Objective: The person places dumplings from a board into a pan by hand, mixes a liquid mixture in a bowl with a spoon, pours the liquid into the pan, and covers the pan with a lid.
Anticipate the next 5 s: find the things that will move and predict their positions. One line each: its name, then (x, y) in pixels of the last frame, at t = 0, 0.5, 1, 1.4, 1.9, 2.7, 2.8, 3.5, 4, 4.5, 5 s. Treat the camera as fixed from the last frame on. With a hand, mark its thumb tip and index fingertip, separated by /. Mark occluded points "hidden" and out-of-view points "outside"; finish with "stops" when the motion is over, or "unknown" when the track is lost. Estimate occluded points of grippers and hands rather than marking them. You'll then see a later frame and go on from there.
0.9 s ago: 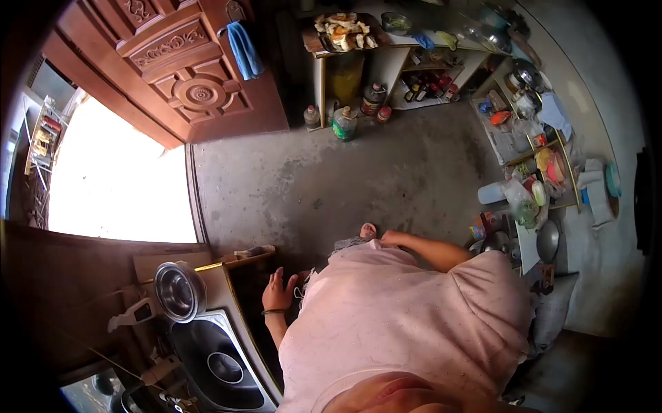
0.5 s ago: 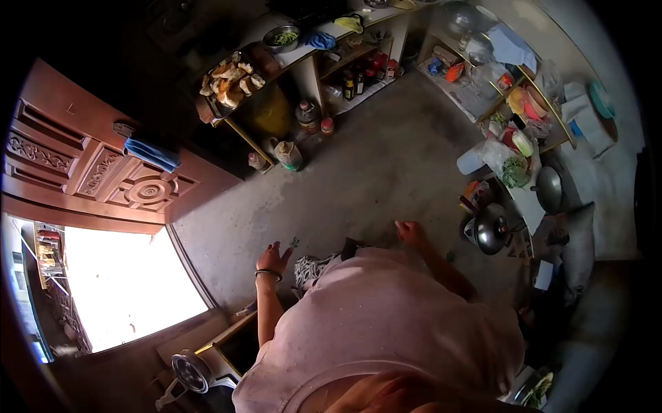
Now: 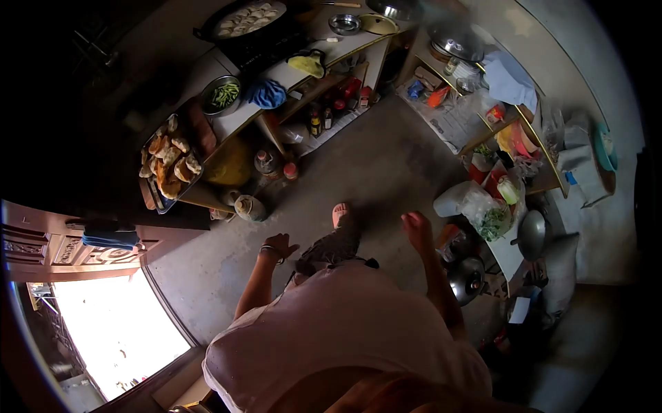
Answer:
large domed steel lid: (456, 39) (456, 39) (454, 40) (458, 42) outside (250, 12) (248, 12) (242, 18) stops
left hand: (299, 247)/(286, 238) (363, 119)/(354, 110) (375, 93)/(359, 96) (369, 91)/(353, 96) (280, 55)/(288, 56) (267, 130)/(275, 130) (266, 131)/(274, 131) (265, 122)/(273, 122) (245, 191)/(249, 197) (183, 293)/(186, 300) (130, 316)/(135, 316)
right hand: (404, 216)/(406, 218) (471, 84)/(470, 85) (463, 35)/(471, 37) (467, 35)/(475, 41) outside outside outside outside (220, 72)/(219, 69) (176, 264)/(159, 261) (124, 249)/(129, 239)

